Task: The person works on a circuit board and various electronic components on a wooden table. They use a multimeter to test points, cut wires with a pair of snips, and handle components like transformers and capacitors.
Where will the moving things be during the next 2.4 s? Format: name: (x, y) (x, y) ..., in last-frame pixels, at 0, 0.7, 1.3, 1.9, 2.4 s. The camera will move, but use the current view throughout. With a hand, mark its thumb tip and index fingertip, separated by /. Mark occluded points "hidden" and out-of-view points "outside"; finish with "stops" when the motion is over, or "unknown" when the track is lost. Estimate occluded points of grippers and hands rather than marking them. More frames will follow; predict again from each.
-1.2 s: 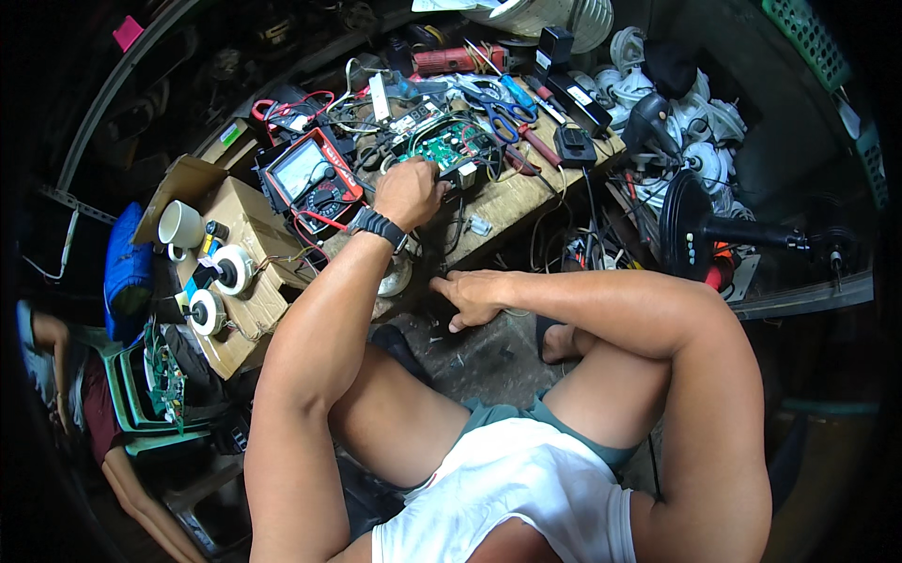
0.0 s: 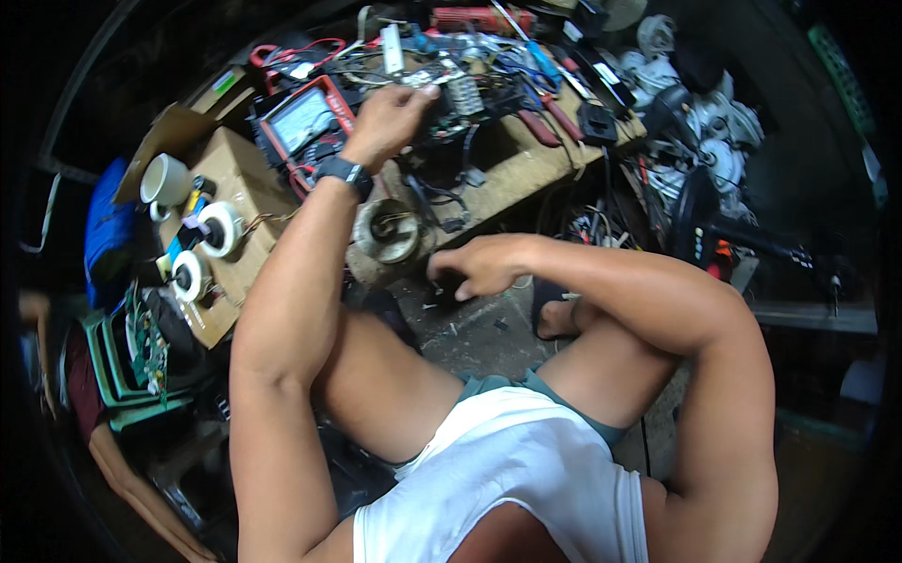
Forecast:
left hand: (432, 91)/(418, 115) (409, 89)/(406, 111) (422, 92)/(418, 115) (437, 97)/(427, 121) (440, 101)/(431, 116)
right hand: (460, 302)/(435, 275) (481, 253)/(455, 242) (494, 172)/(494, 171) (479, 153)/(484, 152) (462, 159)/(456, 158)

